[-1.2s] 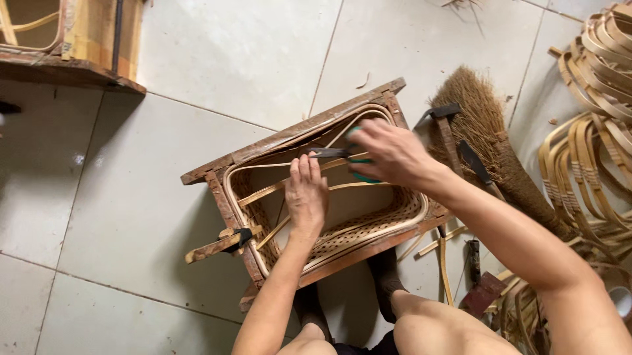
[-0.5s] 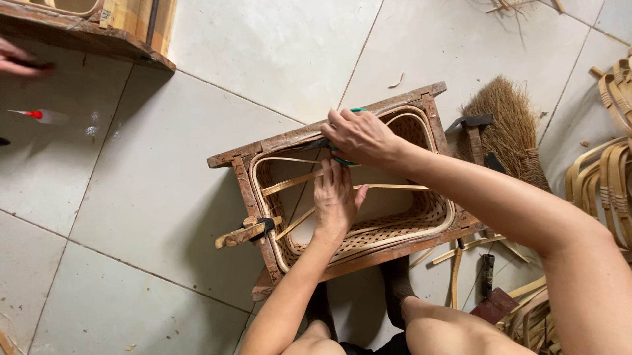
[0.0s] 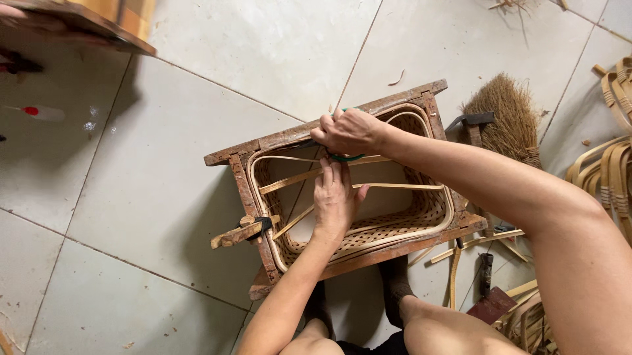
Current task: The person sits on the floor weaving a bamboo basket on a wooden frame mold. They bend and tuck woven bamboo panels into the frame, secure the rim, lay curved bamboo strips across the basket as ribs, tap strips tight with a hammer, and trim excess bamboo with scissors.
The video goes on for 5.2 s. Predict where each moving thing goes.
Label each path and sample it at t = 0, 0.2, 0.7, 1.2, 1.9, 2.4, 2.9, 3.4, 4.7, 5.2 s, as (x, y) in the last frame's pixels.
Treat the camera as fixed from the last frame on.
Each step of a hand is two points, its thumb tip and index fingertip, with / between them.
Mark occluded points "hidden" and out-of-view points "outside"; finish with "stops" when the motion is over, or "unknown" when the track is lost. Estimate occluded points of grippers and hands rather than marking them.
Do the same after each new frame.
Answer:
green-handled scissors: (331, 146) (331, 147) (328, 148) (327, 147) (324, 150) (321, 149) (321, 152) (320, 145) (319, 152) (312, 155)
left hand: (367, 185)/(338, 159) (368, 184)/(338, 159) (366, 184)/(337, 157) (372, 183)/(339, 157) (373, 188)/(350, 161) (374, 191)/(350, 166) (373, 193)/(349, 169) (372, 196)/(350, 175) stops
right hand: (326, 137)/(329, 124) (325, 137)/(327, 124) (322, 138)/(321, 122) (322, 132)/(323, 122) (314, 138)/(319, 127) (313, 134)/(315, 127) (312, 138)/(315, 130) (319, 143)/(313, 128) (313, 131)/(315, 125) (300, 139)/(311, 133)

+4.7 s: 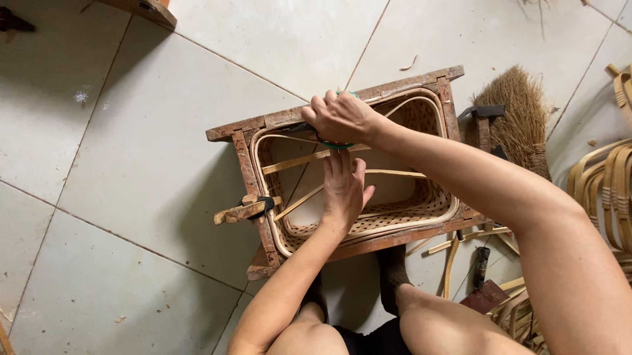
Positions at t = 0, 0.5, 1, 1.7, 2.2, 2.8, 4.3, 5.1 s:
green-handled scissors: (324, 136) (316, 138) (478, 97) (327, 141) (321, 133) (506, 148) (525, 190) (525, 190)
curved bamboo rib strip: (449, 266) (449, 266) (449, 266) (449, 266) (449, 266) (449, 266) (507, 214) (416, 195)
left hand: (372, 186)/(350, 163) (371, 185)/(351, 161) (363, 147)/(344, 122) (360, 161)/(348, 143) (360, 160)/(350, 142) (339, 138)/(338, 132) (388, 259)/(388, 236) (381, 261)/(383, 237)
right hand: (318, 114)/(321, 107) (305, 121)/(317, 115) (450, 96)/(467, 88) (322, 145)/(334, 121) (321, 137)/(326, 115) (498, 146)/(510, 135) (434, 234)/(434, 231) (422, 107)/(405, 122)

